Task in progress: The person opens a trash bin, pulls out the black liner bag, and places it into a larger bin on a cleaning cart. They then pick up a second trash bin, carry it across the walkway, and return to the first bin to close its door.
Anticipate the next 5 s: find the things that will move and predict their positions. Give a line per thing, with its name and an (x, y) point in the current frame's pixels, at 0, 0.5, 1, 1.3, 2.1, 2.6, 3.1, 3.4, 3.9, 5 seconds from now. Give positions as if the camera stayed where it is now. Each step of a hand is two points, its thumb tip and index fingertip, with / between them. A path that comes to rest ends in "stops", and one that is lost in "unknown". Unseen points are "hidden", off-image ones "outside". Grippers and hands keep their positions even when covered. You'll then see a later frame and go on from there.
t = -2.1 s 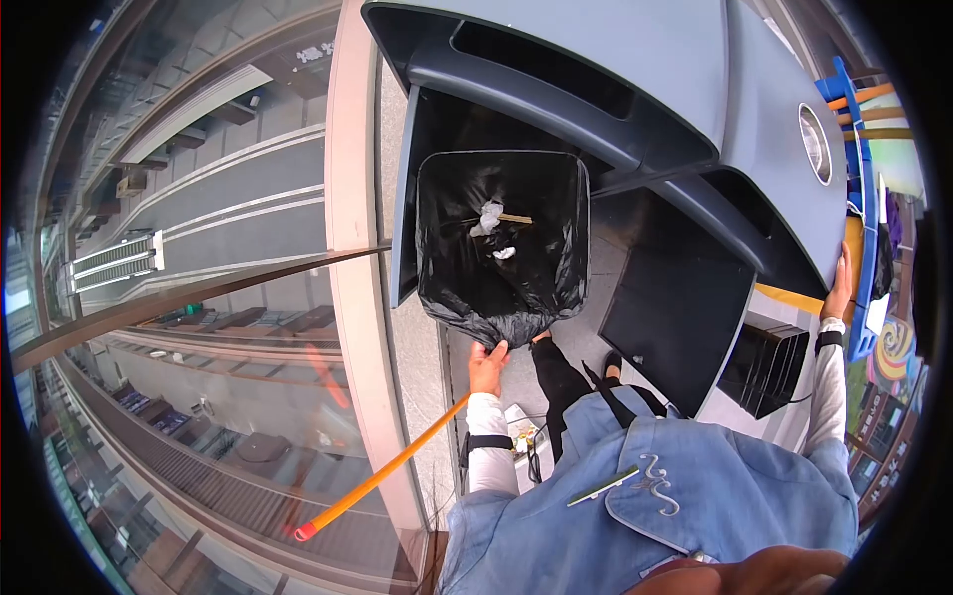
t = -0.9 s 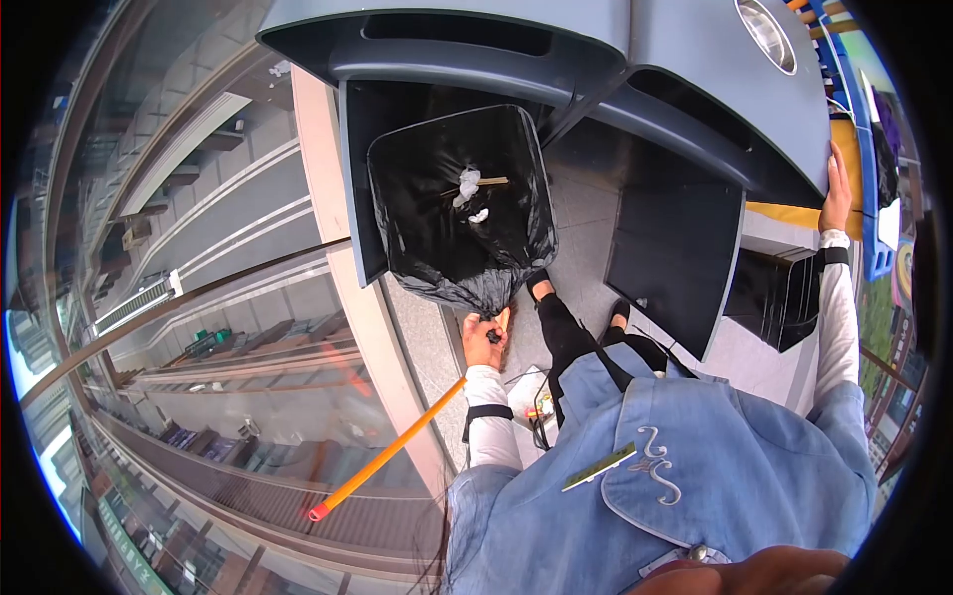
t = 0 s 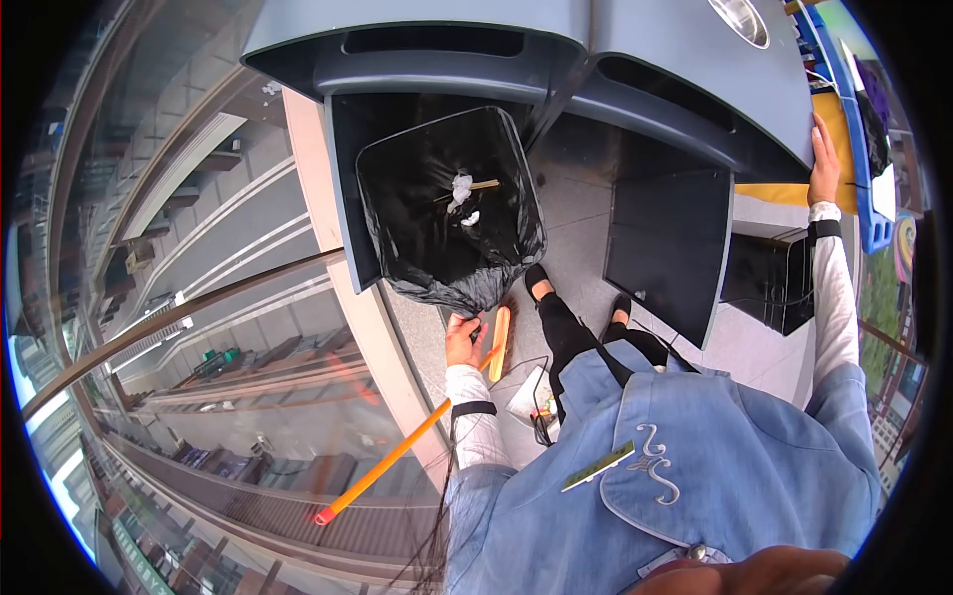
black plastic trash bag: (453, 211) (455, 207) (463, 198) (477, 183) (500, 154) (497, 256) (583, 324) (534, 328) (510, 322) (613, 464)
black rectangular inner bin: (451, 205) (451, 205) (451, 205) (451, 205) (451, 205) (451, 205) (451, 205) (451, 205) (451, 194) (534, 265)
left hand: (476, 320)/(469, 309) (451, 304)/(442, 293) (520, 309)/(461, 274) (493, 264)/(486, 249) (193, 118)/(212, 94) (236, 400)/(235, 364) (561, 409)/(560, 403) (560, 419)/(552, 419) (561, 435)/(561, 437) (645, 490)/(630, 485)
right hand: (819, 131)/(815, 115) (820, 132)/(817, 117) (822, 133)/(819, 118) (820, 134)/(820, 119) (828, 139)/(829, 127) (819, 138)/(819, 122) (699, 279)/(694, 273) (613, 282)/(615, 281) (538, 234)/(553, 235) (593, 291)/(588, 293)

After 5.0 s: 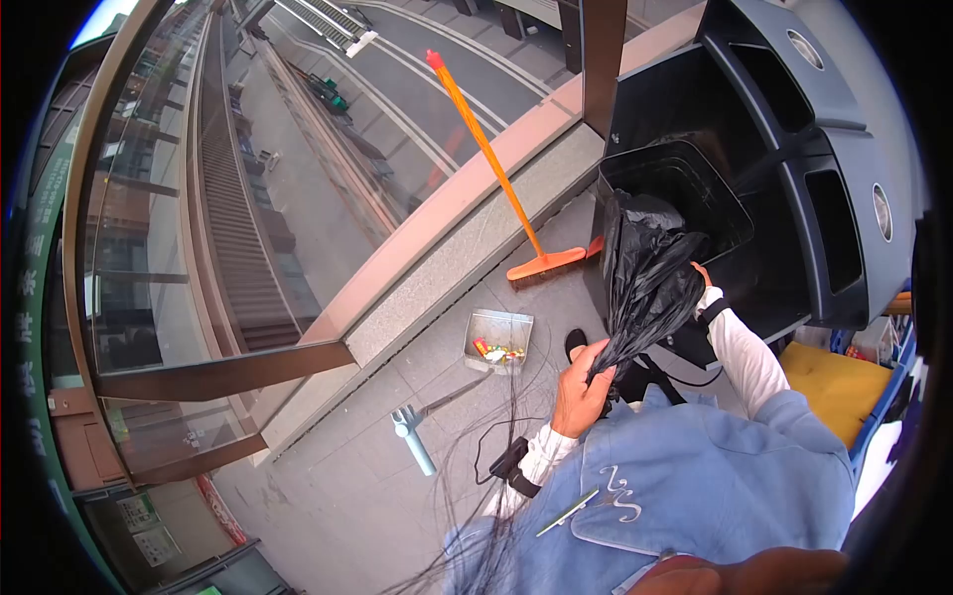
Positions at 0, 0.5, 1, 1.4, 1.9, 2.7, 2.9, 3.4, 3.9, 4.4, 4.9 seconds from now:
black plastic trash bag: (648, 280) (606, 438) outside outside outside outside outside outside hidden hidden hidden
black rectangular inner bin: (677, 208) (615, 311) (552, 453) (494, 546) outside outside outside outside (794, 576) hidden hidden
left hand: (612, 367)/(610, 343) (585, 513)/(581, 497) outside outside outside outside outside outside unknown
right hand: (685, 264)/(679, 264) (659, 344)/(648, 349) (631, 460)/(622, 463) (551, 545)/(553, 547) (479, 585)/(487, 585) outside outside outside outside/(762, 593) (863, 492)/(860, 490) (899, 398)/(896, 398)

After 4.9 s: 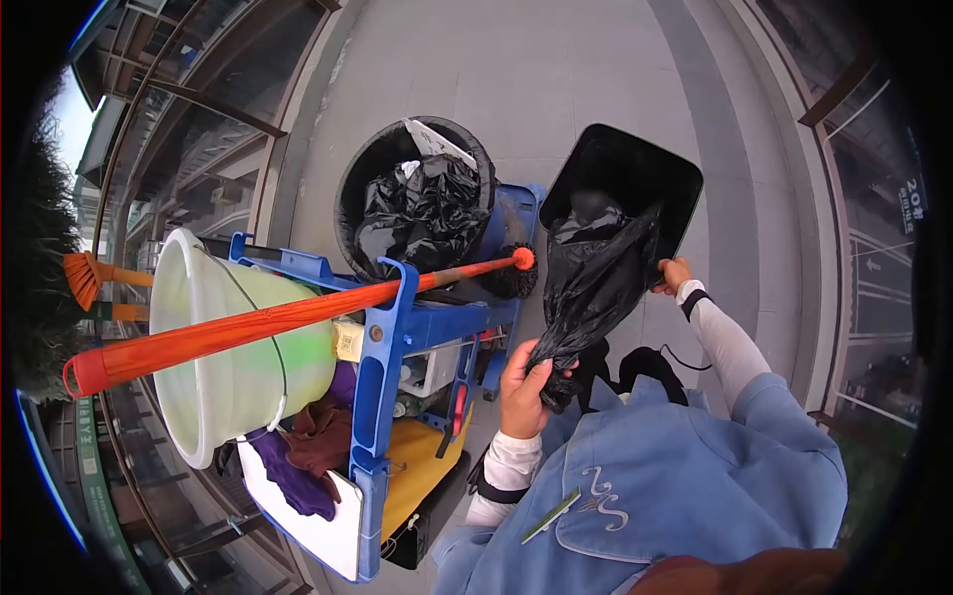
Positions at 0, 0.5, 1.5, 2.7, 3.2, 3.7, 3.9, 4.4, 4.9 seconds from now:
black plastic trash bag: (596, 280) (591, 167) (631, 164) (501, 54) (395, 91) (297, 144) (354, 186) (387, 198) (382, 199)
black rectangular inner bin: (622, 205) (629, 203) (590, 183) stops
left hand: (551, 362)/(555, 344) (538, 222)/(540, 216) (483, 388)/(480, 369) (418, 463)/(427, 442) unknown
right hand: (663, 265)/(664, 267) (661, 242)/(662, 256) (668, 114)/(652, 97) outside unknown

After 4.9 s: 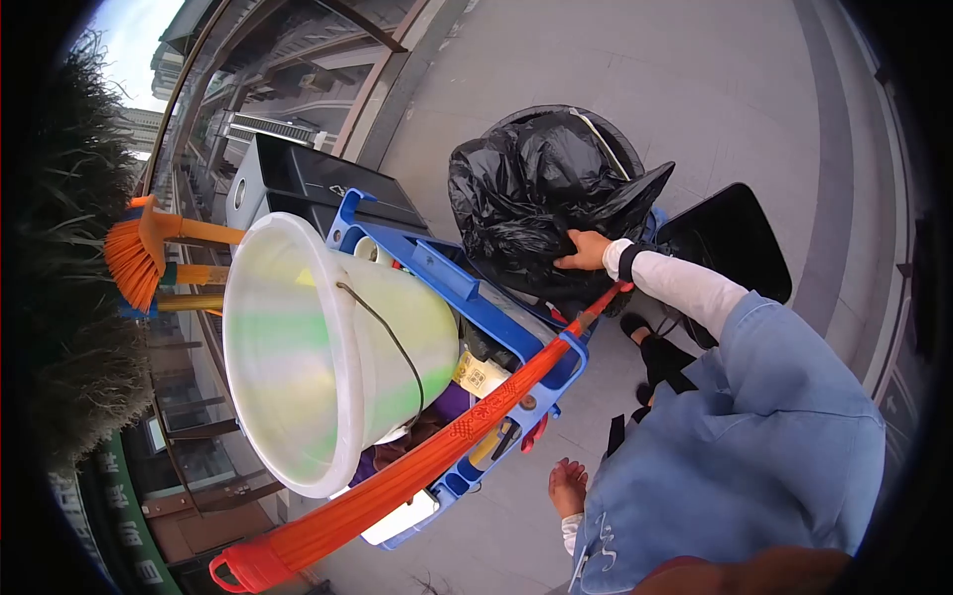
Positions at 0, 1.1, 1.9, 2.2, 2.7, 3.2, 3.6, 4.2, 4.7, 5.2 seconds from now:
black plastic trash bag: (536, 205) (597, 230) (597, 230) (597, 230) hidden hidden hidden hidden hidden hidden
black rectangular inner bin: (725, 250) (714, 256) (706, 343) (665, 412) (519, 532) (462, 570) (449, 585) outside outside outside
left hand: (557, 465)/(566, 461) (636, 561)/(639, 559) (694, 579)/(698, 577) outside outside outside outside outside outside outside
right hand: (562, 262)/(568, 237) (732, 321)/(725, 333) (752, 389)/(756, 392) (702, 468)/(707, 469) (525, 577)/(529, 577) outside outside outside outside outside

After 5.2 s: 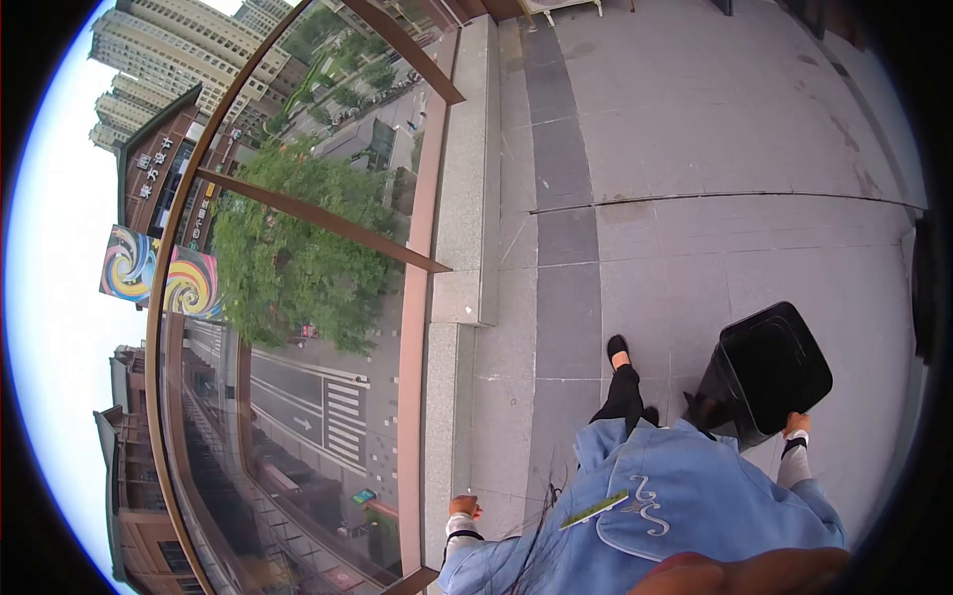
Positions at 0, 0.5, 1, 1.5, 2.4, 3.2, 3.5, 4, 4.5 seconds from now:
black rectangular inner bin: (765, 373) (765, 315) (729, 232) (687, 189) (671, 183) (693, 215) (702, 254) (693, 259) (711, 216)
left hand: (474, 493)/(475, 498) (523, 246)/(522, 249) (512, 225)/(511, 230) (500, 200)/(500, 206) (498, 215)/(497, 221) (520, 201)/(519, 207) (530, 194)/(528, 199) (557, 187)/(555, 191) (575, 169)/(574, 174)
right hand: (787, 426)/(790, 423) (775, 361)/(772, 368) (738, 236)/(739, 248) (697, 183)/(696, 192) (681, 162)/(682, 169) (709, 232)/(708, 241) (717, 303)/(716, 314) (715, 322)/(711, 324) (743, 273)/(737, 277)

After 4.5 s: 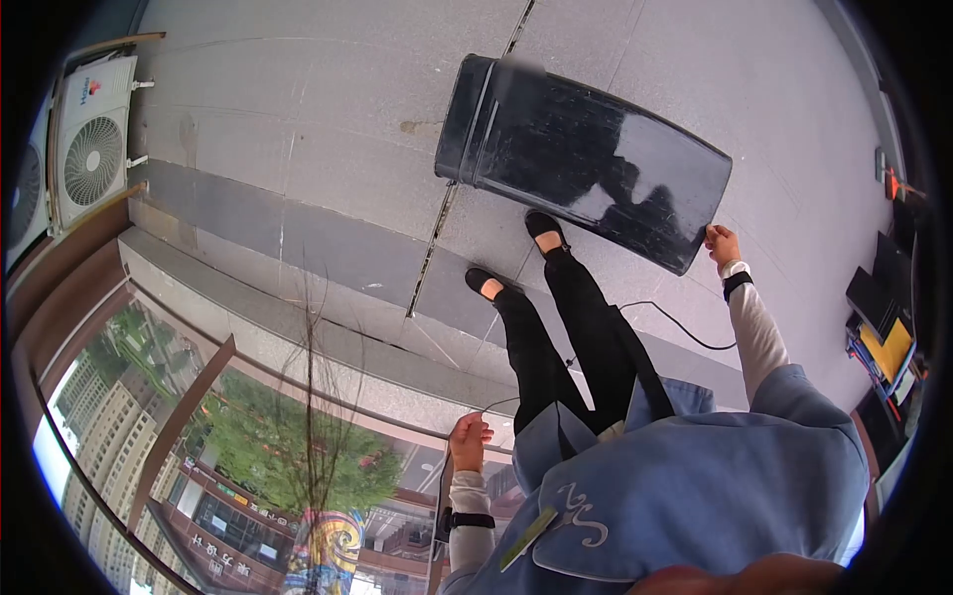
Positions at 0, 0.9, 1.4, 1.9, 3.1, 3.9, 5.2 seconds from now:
black rectangular inner bin: (584, 156) (550, 157) (537, 158) hidden (550, 208) (586, 169) (595, 182)
left hand: (478, 419)/(480, 417) (509, 473)/(515, 468) (499, 469)/(503, 465) unknown
right hand: (707, 224)/(704, 233) (672, 148)/(686, 149) (624, 124)/(633, 125) unknown

